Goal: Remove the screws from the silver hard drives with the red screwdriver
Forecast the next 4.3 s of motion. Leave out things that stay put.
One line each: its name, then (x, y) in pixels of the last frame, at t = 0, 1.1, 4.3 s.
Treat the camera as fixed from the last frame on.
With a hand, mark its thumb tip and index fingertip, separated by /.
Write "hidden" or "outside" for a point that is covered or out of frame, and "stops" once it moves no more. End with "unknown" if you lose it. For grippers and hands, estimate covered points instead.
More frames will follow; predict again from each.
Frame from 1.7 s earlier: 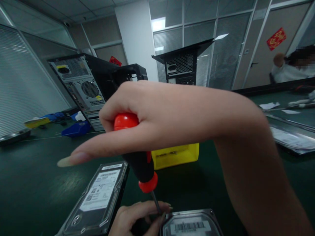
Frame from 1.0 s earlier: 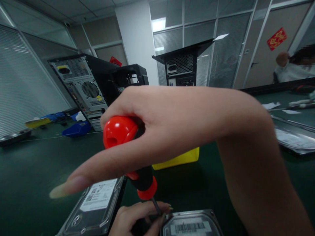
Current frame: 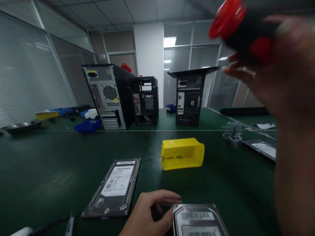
red and black screwdriver: (244, 33) (217, 184) (208, 170)
silver hard drive with barcode label: (198, 225) (197, 219) outside
left hand: (174, 211)/(182, 199) (165, 211)/(181, 202) (172, 210)/(183, 195)
right hand: (248, 63)/(232, 48) (228, 192)/(218, 172) unknown

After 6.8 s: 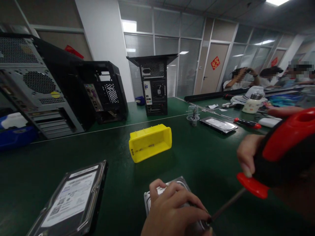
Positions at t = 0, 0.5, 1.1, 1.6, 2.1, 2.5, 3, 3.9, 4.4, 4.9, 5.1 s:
silver hard drive with barcode label: (173, 211) (172, 208) (170, 204) stops

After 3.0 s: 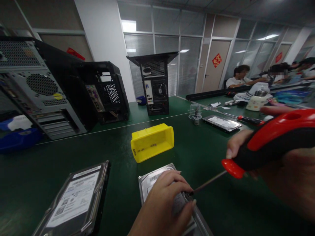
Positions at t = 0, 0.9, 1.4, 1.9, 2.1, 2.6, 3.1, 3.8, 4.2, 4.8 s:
red and black screwdriver: (254, 150) (252, 150) (251, 150) (246, 151) (243, 151) (217, 147) (196, 146) (197, 149) (201, 148) (197, 142)
right hand: (284, 143)/(263, 113) (272, 142)/(253, 107) (272, 143)/(252, 107) (283, 162)/(253, 107) (274, 161)/(245, 109) (214, 145)/(207, 108) (184, 146)/(192, 91) (200, 146)/(188, 96) (193, 146)/(205, 97) (208, 118)/(190, 89)

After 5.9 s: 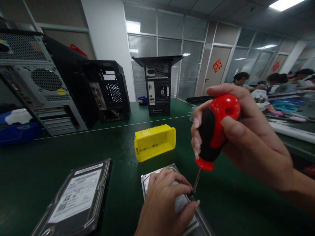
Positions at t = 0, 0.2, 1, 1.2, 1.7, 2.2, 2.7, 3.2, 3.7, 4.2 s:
red and black screwdriver: (212, 140) (211, 140) (212, 140) (213, 140) (217, 142) (221, 142) (220, 141) (219, 141) (218, 140) (212, 138)
right hand: (222, 124)/(211, 93) (221, 122)/(208, 92) (223, 126)/(206, 97) (223, 127)/(209, 99) (219, 140)/(217, 103) (228, 135)/(221, 97) (224, 128)/(214, 96) (233, 127)/(218, 94) (232, 128)/(216, 93) (222, 119)/(205, 91)

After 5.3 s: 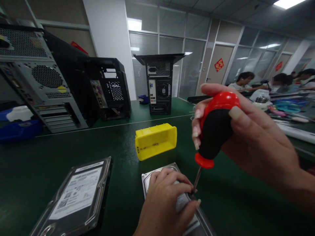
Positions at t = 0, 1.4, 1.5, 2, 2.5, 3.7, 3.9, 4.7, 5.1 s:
right hand: (229, 113)/(203, 88) (232, 113)/(207, 86) (231, 112)/(207, 86) (234, 112)/(208, 87) (233, 112)/(209, 88) (239, 115)/(216, 91) (233, 119)/(219, 94) (234, 118)/(217, 92) (234, 122)/(226, 95)

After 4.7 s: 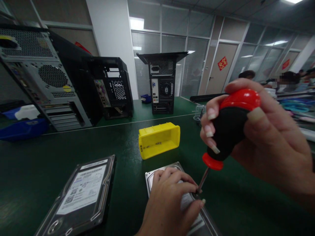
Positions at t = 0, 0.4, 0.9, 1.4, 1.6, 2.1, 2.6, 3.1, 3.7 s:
left hand: (199, 202)/(205, 195) (200, 203)/(204, 196) (200, 203)/(205, 196) (200, 204)/(205, 197) (200, 204)/(205, 197) (200, 205)/(205, 196) (193, 198)/(199, 193) (194, 198)/(200, 195) (199, 213)/(200, 193)
right hand: (247, 116)/(228, 88) (247, 119)/(238, 92) (243, 120)/(233, 88) (245, 113)/(222, 84) (239, 116)/(219, 83) (231, 127)/(232, 93) (240, 129)/(228, 90) (252, 111)/(216, 93) (236, 125)/(228, 95)

